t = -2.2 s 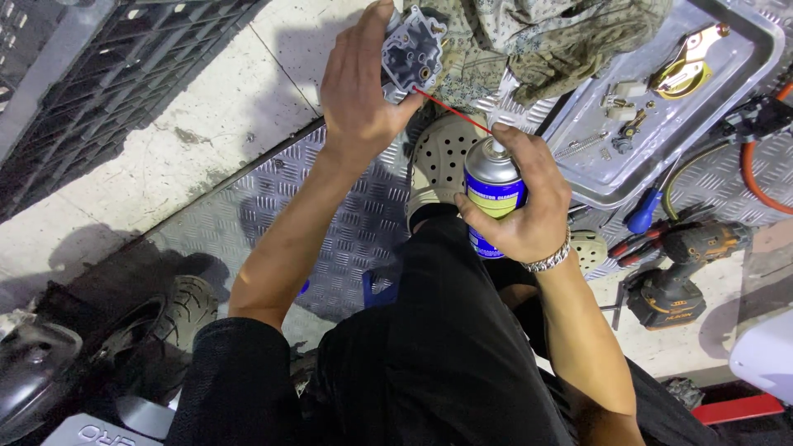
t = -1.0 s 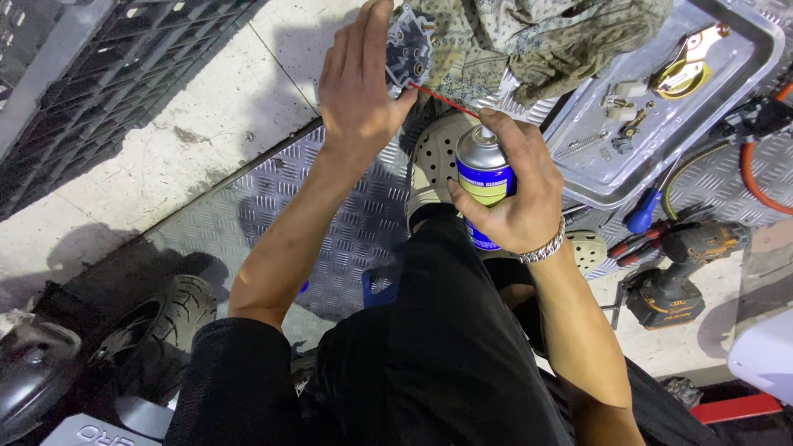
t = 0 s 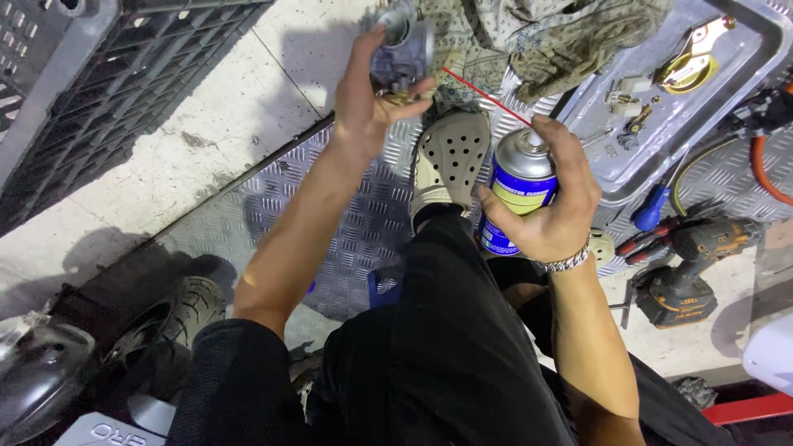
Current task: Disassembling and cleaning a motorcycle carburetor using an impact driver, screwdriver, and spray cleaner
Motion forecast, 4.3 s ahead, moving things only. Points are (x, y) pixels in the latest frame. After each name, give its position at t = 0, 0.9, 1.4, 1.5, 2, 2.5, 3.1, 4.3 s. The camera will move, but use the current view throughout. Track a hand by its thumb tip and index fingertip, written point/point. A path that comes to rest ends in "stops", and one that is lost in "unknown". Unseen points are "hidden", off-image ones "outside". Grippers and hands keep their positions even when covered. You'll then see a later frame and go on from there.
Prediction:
grey metal carburetor body: (401, 52) (419, 69) (418, 66) (418, 66) (417, 70) (410, 61) (406, 61) (392, 57)
blue spray cleaner can with red straw: (520, 190) (498, 188) (493, 183) (491, 179) (486, 176) (478, 166) (476, 166) (481, 181)
left hand: (380, 39)/(399, 34) (388, 57)/(437, 62) (386, 56)/(429, 63) (386, 55)/(432, 61) (387, 64)/(420, 63) (378, 61)/(410, 48) (377, 64)/(403, 47) (364, 64)/(406, 47)
right hand: (482, 188)/(541, 124) (464, 183)/(507, 125) (460, 178)/(502, 116) (459, 176)/(500, 113) (455, 174)/(494, 109) (446, 162)/(490, 96) (446, 163)/(490, 96) (451, 179)/(488, 114)

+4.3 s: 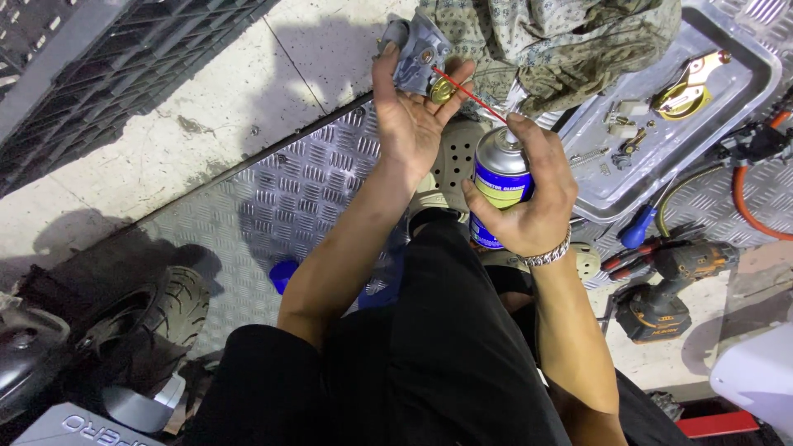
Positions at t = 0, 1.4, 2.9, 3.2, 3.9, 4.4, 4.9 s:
grey metal carburetor body: (419, 56) (418, 57) (422, 59) (425, 57) (425, 57) (427, 55) (436, 60)
blue spray cleaner can with red straw: (502, 186) (498, 182) (499, 182) (500, 182) (499, 181) (510, 194) (529, 210)
left hand: (392, 60)/(432, 48) (393, 62)/(427, 47) (394, 62)/(432, 54) (398, 62)/(434, 54) (396, 62)/(438, 53) (396, 58)/(437, 50) (395, 56)/(456, 50)
right hand: (469, 182)/(516, 120) (465, 178)/(509, 114) (465, 177)/(511, 114) (467, 175)/(513, 114) (467, 177)/(513, 115) (476, 188)/(526, 129) (495, 203)/(558, 151)

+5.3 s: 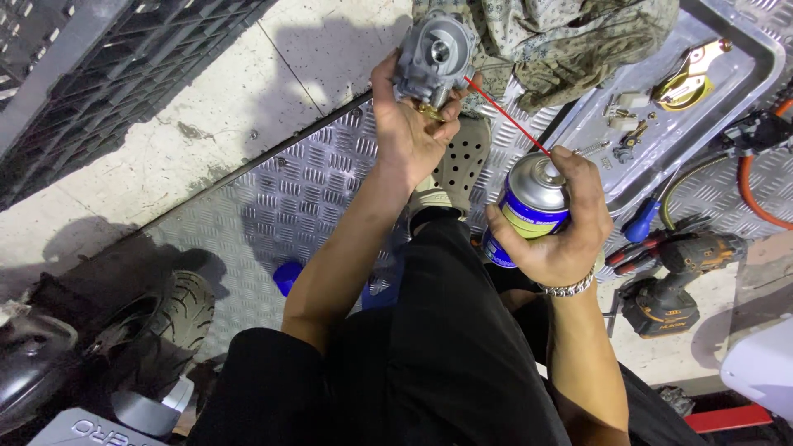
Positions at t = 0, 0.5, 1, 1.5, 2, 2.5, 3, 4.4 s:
grey metal carburetor body: (435, 61) (436, 65) (433, 68) (424, 66) (425, 43) (431, 48) (433, 50) (423, 49)
blue spray cleaner can with red straw: (530, 211) (519, 214) (516, 215) (523, 217) (533, 215) (520, 203) (517, 189) (522, 194)
left hand: (395, 58)/(452, 61) (392, 58)/(466, 61) (390, 56)/(473, 61) (399, 58)/(465, 70) (426, 82)/(420, 43) (445, 92)/(400, 28) (451, 93)/(397, 28) (443, 88)/(388, 32)
right hand: (495, 205)/(560, 152) (484, 211)/(538, 161) (480, 211)/(531, 163) (486, 213)/(544, 166) (499, 210)/(569, 162) (484, 195)/(540, 144) (483, 182)/(545, 124) (484, 186)/(540, 127)

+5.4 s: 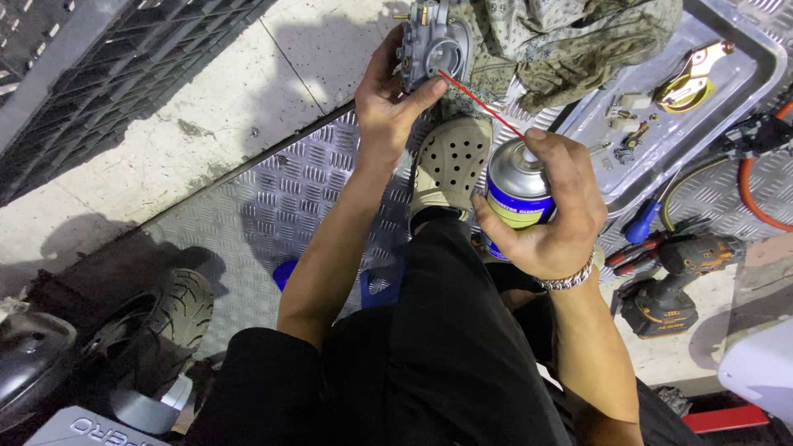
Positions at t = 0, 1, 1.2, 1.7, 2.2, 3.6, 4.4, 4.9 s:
grey metal carburetor body: (432, 47) (427, 49) (427, 50) (425, 49) (430, 49) (428, 49) (429, 46) (416, 41)
blue spray cleaner can with red straw: (518, 198) (505, 180) (506, 179) (505, 181) (508, 174) (506, 190) (514, 195) (507, 197)
left hand: (444, 90)/(408, 32) (446, 90)/(396, 30) (445, 89)/(395, 31) (442, 88)/(395, 34) (445, 89)/(403, 35) (442, 89)/(398, 35) (429, 84)/(402, 34) (386, 61)/(409, 40)
right hand: (480, 191)/(533, 136) (471, 177)/(522, 109) (471, 175)/(523, 107) (471, 179)/(523, 110) (472, 171)/(530, 102) (473, 186)/(521, 122) (476, 190)/(531, 126) (472, 191)/(522, 131)

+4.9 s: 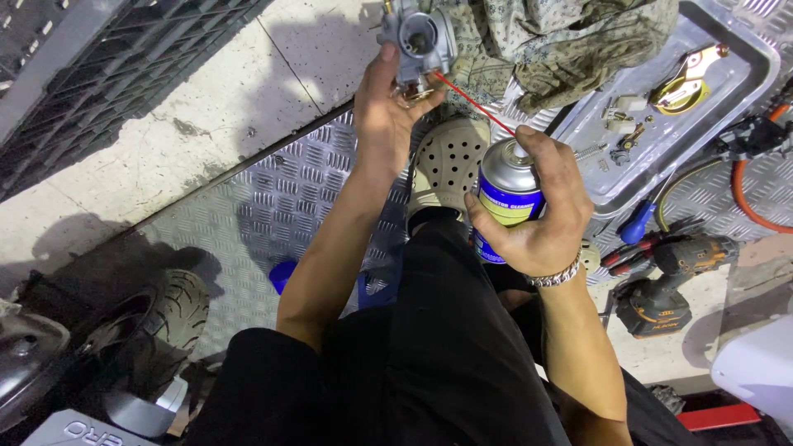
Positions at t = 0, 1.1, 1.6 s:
blue spray cleaner can with red straw: (508, 199) (489, 189) (488, 187)
left hand: (388, 62)/(410, 41) (375, 61)/(431, 58) (384, 66)/(423, 60)
right hand: (472, 193)/(524, 134) (455, 184)/(498, 122) (454, 182)/(497, 121)

